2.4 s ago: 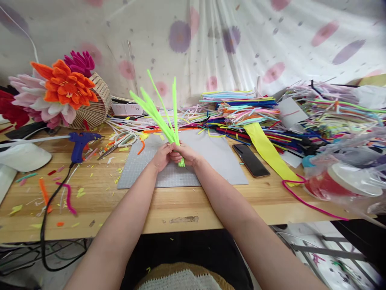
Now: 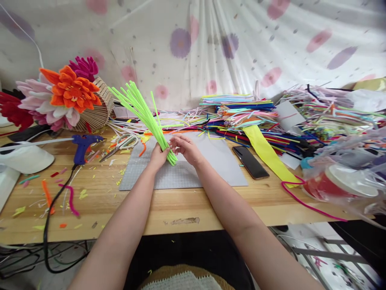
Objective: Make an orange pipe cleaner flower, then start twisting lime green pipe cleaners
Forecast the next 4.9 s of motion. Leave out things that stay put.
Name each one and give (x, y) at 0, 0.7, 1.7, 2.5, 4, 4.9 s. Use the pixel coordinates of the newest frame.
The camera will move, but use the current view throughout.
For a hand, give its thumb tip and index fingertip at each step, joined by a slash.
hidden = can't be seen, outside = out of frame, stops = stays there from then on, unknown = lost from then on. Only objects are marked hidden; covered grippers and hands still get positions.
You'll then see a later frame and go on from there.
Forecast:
bundle of lime green pipe cleaners: (148, 120) (145, 133) (147, 122) (154, 147) (180, 145) (183, 145)
left hand: (172, 147)/(167, 143) (171, 145)/(168, 142) (180, 146)/(177, 144) (152, 138)/(155, 140) (176, 150)/(178, 147) (180, 144)/(179, 146)
right hand: (176, 138)/(173, 139) (170, 141)/(168, 144) (173, 154)/(171, 144) (183, 154)/(183, 147) (185, 144)/(183, 145) (194, 131)/(191, 130)

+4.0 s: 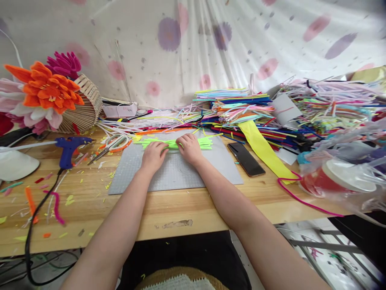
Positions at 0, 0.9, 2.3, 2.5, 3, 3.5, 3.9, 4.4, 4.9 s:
single lime green pipe cleaner: hidden (168, 143) (144, 158) (136, 163) (119, 173) (132, 171) (140, 169) stops
left hand: (168, 150)/(170, 147) (171, 144)/(171, 146) (165, 156)/(162, 157) (166, 154)/(168, 151) (145, 144)/(148, 142) (164, 145)/(165, 143) (175, 149)/(172, 159) stops
right hand: (177, 144)/(176, 144) (185, 129)/(182, 129) (176, 151)/(175, 151) (170, 154)/(170, 152) (172, 133)/(170, 135) (181, 152)/(183, 154) (174, 155)/(173, 155) (176, 154)/(176, 157) (176, 153)/(176, 151)

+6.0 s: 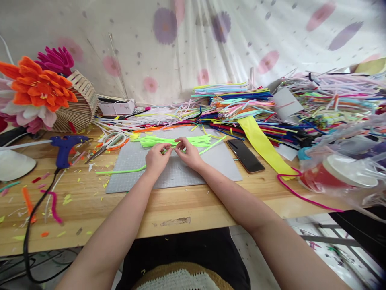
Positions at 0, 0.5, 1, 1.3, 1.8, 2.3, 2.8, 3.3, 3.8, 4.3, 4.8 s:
single lime green pipe cleaner: (138, 170) (140, 166) (139, 168) (140, 168) (141, 170) (142, 169) (142, 178) (139, 175) stops
left hand: (171, 149)/(171, 146) (170, 149)/(171, 144) (169, 148)/(170, 145) (170, 150)/(172, 148) (170, 150)/(172, 151) (169, 149)/(171, 147) (174, 150)/(177, 148) (172, 152)/(175, 153) (177, 153)/(176, 154) (177, 155)/(176, 159) (176, 153)/(176, 156)
right hand: (176, 149)/(174, 143) (175, 147)/(175, 146) (179, 144)/(178, 143) (177, 149)/(174, 148) (173, 152)/(174, 155) (177, 149)/(176, 149) stops

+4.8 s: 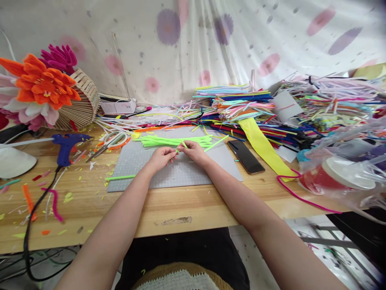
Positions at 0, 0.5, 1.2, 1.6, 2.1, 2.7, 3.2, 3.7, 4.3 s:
single lime green pipe cleaner: (140, 175) (140, 173) (141, 171) (139, 171) (139, 172) (139, 173) (142, 161) stops
left hand: (177, 153)/(177, 155) (171, 151)/(173, 142) (169, 149)/(169, 151) (172, 147)/(172, 149) (176, 149)/(174, 148) (172, 149)/(169, 146) (167, 149)/(170, 148) (167, 152)/(171, 153) (167, 152)/(172, 153)
right hand: (177, 147)/(179, 150) (178, 150)/(177, 151) (173, 152)/(173, 154) (179, 149)/(177, 150) (176, 150)/(175, 158) (179, 148)/(177, 149) (179, 149)/(179, 149) (179, 152)/(176, 153) (180, 153)/(176, 155)

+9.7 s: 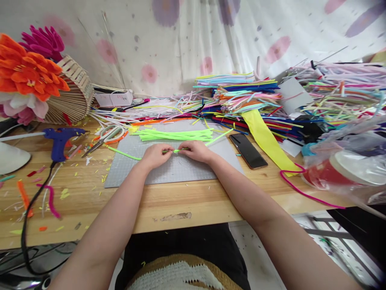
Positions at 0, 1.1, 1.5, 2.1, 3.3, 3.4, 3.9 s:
right hand: (179, 152)/(178, 151) (178, 150)/(176, 150) (180, 150)/(178, 152) (176, 156)/(171, 144) (176, 150)/(176, 150) (176, 150)/(176, 150) (175, 150)/(175, 147)

